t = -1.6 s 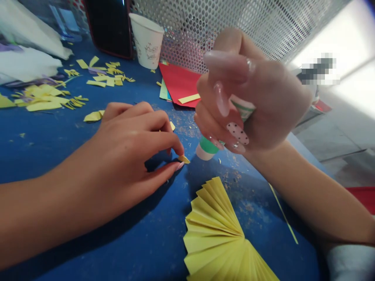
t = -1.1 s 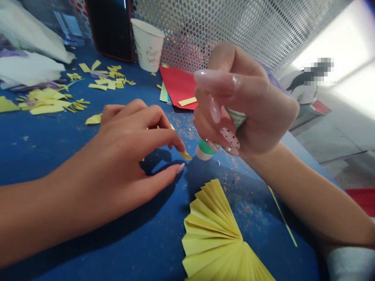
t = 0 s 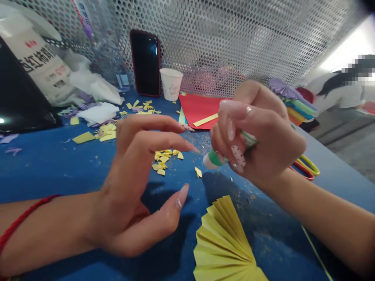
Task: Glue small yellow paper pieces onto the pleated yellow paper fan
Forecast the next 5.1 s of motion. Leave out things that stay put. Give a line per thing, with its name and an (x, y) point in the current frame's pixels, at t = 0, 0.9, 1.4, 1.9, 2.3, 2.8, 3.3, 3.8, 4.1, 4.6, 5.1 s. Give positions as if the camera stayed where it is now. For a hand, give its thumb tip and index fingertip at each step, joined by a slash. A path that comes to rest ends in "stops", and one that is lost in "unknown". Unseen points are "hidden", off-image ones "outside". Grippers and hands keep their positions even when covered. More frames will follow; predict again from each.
green and white glue stick: (231, 150) (208, 156) (211, 154) (231, 141) (206, 155) (206, 153) (208, 150) (215, 141) (218, 135) (217, 134) (220, 136)
small folded yellow paper piece: (199, 173) (194, 172) (196, 172) (197, 172) (197, 171) (198, 171) (199, 172) (197, 171) (195, 171) (189, 168) (190, 171)
left hand: (176, 176)/(190, 153) (185, 185)/(189, 182) (186, 185)/(187, 185) (185, 180)/(188, 184) (185, 179)/(184, 186) (185, 178)/(187, 185) (187, 177)/(190, 185) (187, 175)/(187, 168) (191, 176)/(190, 165) (186, 168)/(187, 167) (190, 171)/(186, 173)
right hand: (217, 110)/(249, 132) (178, 135)/(196, 156) (179, 135)/(201, 156) (185, 114)/(212, 137) (204, 161)/(202, 157) (208, 160)/(201, 156) (210, 157)/(202, 154) (208, 156)/(207, 155) (202, 162)/(208, 156) (196, 154)/(204, 153) (200, 156)/(200, 155)

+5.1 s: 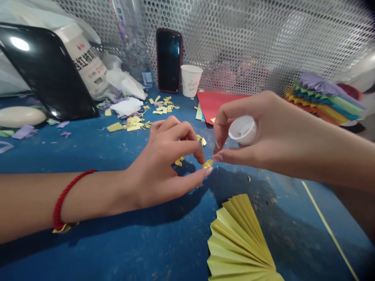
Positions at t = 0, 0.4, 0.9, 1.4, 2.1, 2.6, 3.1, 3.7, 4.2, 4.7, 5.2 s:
green and white glue stick: (243, 130) (235, 140) (236, 136) (238, 135) (249, 127) (250, 125) (244, 128) (240, 131) (239, 133) (243, 128) (244, 130)
small folded yellow paper piece: (208, 164) (209, 168) (209, 169) (212, 165) (216, 158) (215, 160) (214, 159) (214, 160) (213, 164) (213, 162) (214, 161)
left hand: (208, 164)/(204, 165) (209, 168)/(204, 171) (211, 176)/(201, 165) (211, 168)/(208, 171) (210, 159)/(209, 163) (205, 159)/(210, 162) (203, 158)/(209, 162) (203, 162)/(209, 163) (201, 159)/(208, 164) (209, 166)/(208, 165) (204, 163)/(207, 165)
right hand: (219, 150)/(219, 148) (215, 161)/(217, 157) (219, 159)/(220, 157) (224, 155)/(222, 154) (224, 153)/(228, 147) (228, 149)/(228, 148) (226, 149)/(225, 148) stops

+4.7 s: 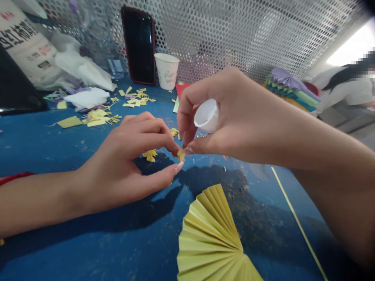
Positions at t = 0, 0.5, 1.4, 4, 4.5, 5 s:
green and white glue stick: (207, 116) (209, 118) (218, 117) hidden hidden hidden
pleated yellow paper fan: (212, 242) (212, 242) hidden outside outside hidden

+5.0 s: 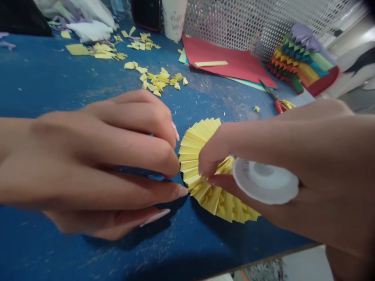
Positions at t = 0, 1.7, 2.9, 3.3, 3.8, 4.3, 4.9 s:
green and white glue stick: (266, 180) (263, 221) (308, 211) (308, 207) (245, 211) (233, 196) (269, 133)
pleated yellow paper fan: (212, 175) (212, 169) (216, 179) (216, 180) (203, 166) (199, 156) (208, 173)
left hand: (151, 209)/(172, 197) (142, 210)/(160, 212) (165, 193)/(184, 182) (169, 196)/(191, 186) (161, 196)/(177, 201) (161, 199)/(186, 205) (172, 87)/outside
right hand: (239, 169)/(211, 177) (228, 218)/(202, 201) (270, 194)/(215, 185) (303, 195)/(216, 195) (222, 209)/(192, 208) (226, 182)/(201, 202) (248, 134)/(222, 116)

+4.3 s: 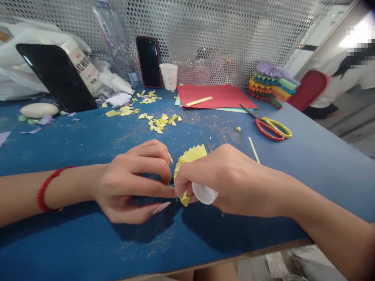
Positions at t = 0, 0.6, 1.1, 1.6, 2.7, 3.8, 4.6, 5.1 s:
green and white glue stick: (205, 193) (221, 151) (221, 149) (221, 150) (221, 150) (218, 153) (217, 153) (214, 156)
pleated yellow paper fan: (190, 172) (194, 181) stops
small folded yellow paper piece: hidden hidden hidden hidden (156, 131) (171, 134) (168, 135) hidden
left hand: (163, 198)/(176, 199) (164, 138)/(168, 100) (134, 102)/(90, 167) (128, 269)/(124, 228) (155, 131)/(152, 127) (172, 133)/(169, 134) (162, 138)/(174, 139) (162, 144)/(174, 140)
right hand: (203, 185)/(184, 196) (212, 153)/(191, 147) (224, 153)/(197, 145) (223, 151)/(198, 144) (227, 152)/(200, 144) (225, 153)/(199, 146) (224, 153)/(199, 148) (224, 156)/(198, 152)

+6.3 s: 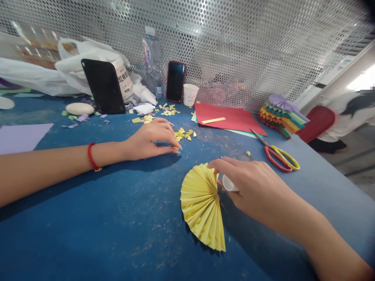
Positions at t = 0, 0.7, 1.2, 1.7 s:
green and white glue stick: (230, 183) (235, 181) (253, 123) (188, 99)
pleated yellow paper fan: (202, 203) (186, 215) stops
small folded yellow paper piece: (175, 148) (175, 144) (172, 137) (168, 138)
left hand: (180, 150)/(179, 151) (179, 149)/(179, 145) (175, 139)/(177, 138) (171, 139)/(173, 139)
right hand: (238, 183)/(212, 173) (204, 193)/(208, 177) (215, 133)/(209, 133) (169, 117)/(168, 110)

